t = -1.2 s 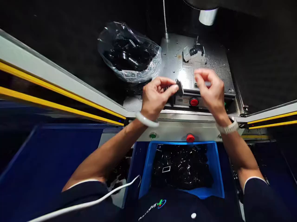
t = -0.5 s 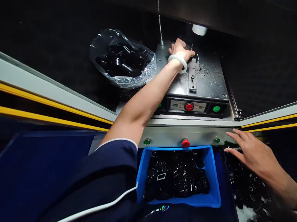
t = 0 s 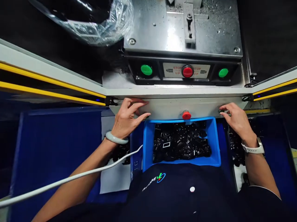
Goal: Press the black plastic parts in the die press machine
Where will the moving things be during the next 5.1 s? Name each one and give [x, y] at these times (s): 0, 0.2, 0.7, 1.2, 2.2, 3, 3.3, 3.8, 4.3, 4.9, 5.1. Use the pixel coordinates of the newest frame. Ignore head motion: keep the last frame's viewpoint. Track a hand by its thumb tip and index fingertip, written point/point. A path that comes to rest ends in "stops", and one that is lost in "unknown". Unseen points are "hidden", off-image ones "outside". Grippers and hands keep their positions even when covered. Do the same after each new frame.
black plastic part: hidden hidden hidden hidden outside outside [242, 88] hidden hidden hidden hidden
black plastic part: hidden hidden hidden hidden [184, 124] outside outside outside hidden hidden hidden
left hand: [148, 113]/[148, 106] [147, 114]/[147, 105] [174, 133]/[178, 136] [178, 147]/[181, 147] [180, 123]/[180, 120] outside outside [150, 99]/[153, 98] [145, 112]/[148, 106] [179, 150]/[185, 151] [184, 146]/[188, 144]
right hand: [222, 112]/[219, 110] [222, 111]/[219, 110] [198, 129]/[194, 128] [198, 133]/[194, 129] [188, 127]/[186, 122] outside [229, 96]/[234, 82] [224, 112]/[222, 110] [223, 111]/[223, 109] [202, 136]/[199, 132] [205, 134]/[200, 129]

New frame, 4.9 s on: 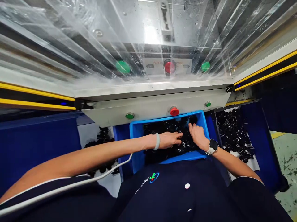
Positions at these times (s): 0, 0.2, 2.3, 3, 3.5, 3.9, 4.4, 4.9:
black plastic part: hidden hidden hidden hidden hidden hidden [175, 132] [178, 125]
left hand: [171, 147]/[177, 147] [176, 142]/[180, 140] outside [127, 113]/[129, 104] [158, 137]/[162, 138] [176, 143]/[181, 145] [176, 127]/[178, 128] [177, 122]/[181, 121]
right hand: [193, 130]/[190, 127] [195, 127]/[191, 123] [224, 106]/[227, 93] [210, 102]/[209, 101] [182, 130]/[176, 132] [185, 127]/[181, 126] [193, 121]/[192, 123] [182, 121]/[182, 123]

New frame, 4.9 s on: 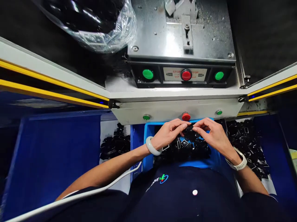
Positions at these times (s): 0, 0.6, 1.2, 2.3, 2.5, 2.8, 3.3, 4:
black plastic part: [189, 131] [169, 30] hidden hidden hidden hidden hidden outside
black plastic part: hidden hidden hidden hidden hidden hidden [179, 132] [179, 123]
left hand: [188, 127]/[192, 126] [168, 20]/[161, 19] unknown
right hand: [194, 127]/[194, 129] outside [232, 120]/[234, 111] [196, 128]/[196, 129] [189, 135]/[184, 135] [191, 136]/[187, 136] [195, 132]/[195, 131] [195, 127]/[197, 128]

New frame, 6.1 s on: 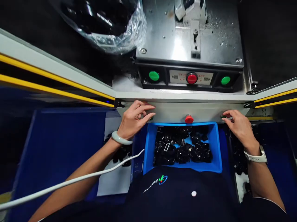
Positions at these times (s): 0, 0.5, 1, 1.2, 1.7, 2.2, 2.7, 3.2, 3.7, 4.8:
black plastic part: [188, 4] [188, 4] [188, 4] [188, 4] [188, 4] [188, 4] [188, 4] outside [248, 118] hidden
black plastic part: hidden hidden hidden hidden [183, 133] [183, 132] [181, 115] [173, 23] outside hidden
left hand: [154, 112]/[155, 109] [151, 116]/[156, 110] [177, 155]/[178, 151] [175, 158]/[176, 155] [180, 128]/[183, 128] [182, 125]/[181, 128] [189, 118]/[187, 114] [175, 14]/[170, 19] outside [158, 122]/[162, 120]
right hand: [224, 118]/[223, 116] [224, 116]/[223, 115] [186, 147]/[188, 143] [186, 147]/[187, 143] [197, 135]/[196, 134] [192, 133]/[191, 133] [189, 116]/[189, 117] outside [238, 119]/[243, 107] [212, 121]/[212, 118]

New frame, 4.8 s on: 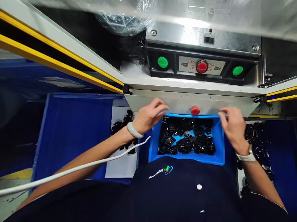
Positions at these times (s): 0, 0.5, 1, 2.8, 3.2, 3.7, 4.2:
black plastic part: hidden hidden [185, 129] hidden outside hidden hidden
left hand: [164, 111]/[169, 109] [160, 145]/[169, 145] [181, 128]/[186, 126] unknown
right hand: [219, 113]/[219, 111] [184, 131]/[183, 129] [201, 125]/[196, 122] [253, 109]/[258, 95] [233, 110]/[232, 108] [231, 109]/[230, 106] [184, 140]/[184, 138]

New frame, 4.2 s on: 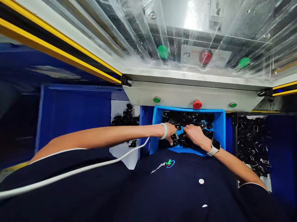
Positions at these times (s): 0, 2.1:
left hand: [174, 144]/[173, 137] outside
right hand: [185, 134]/[185, 133] [253, 113]/[257, 97]

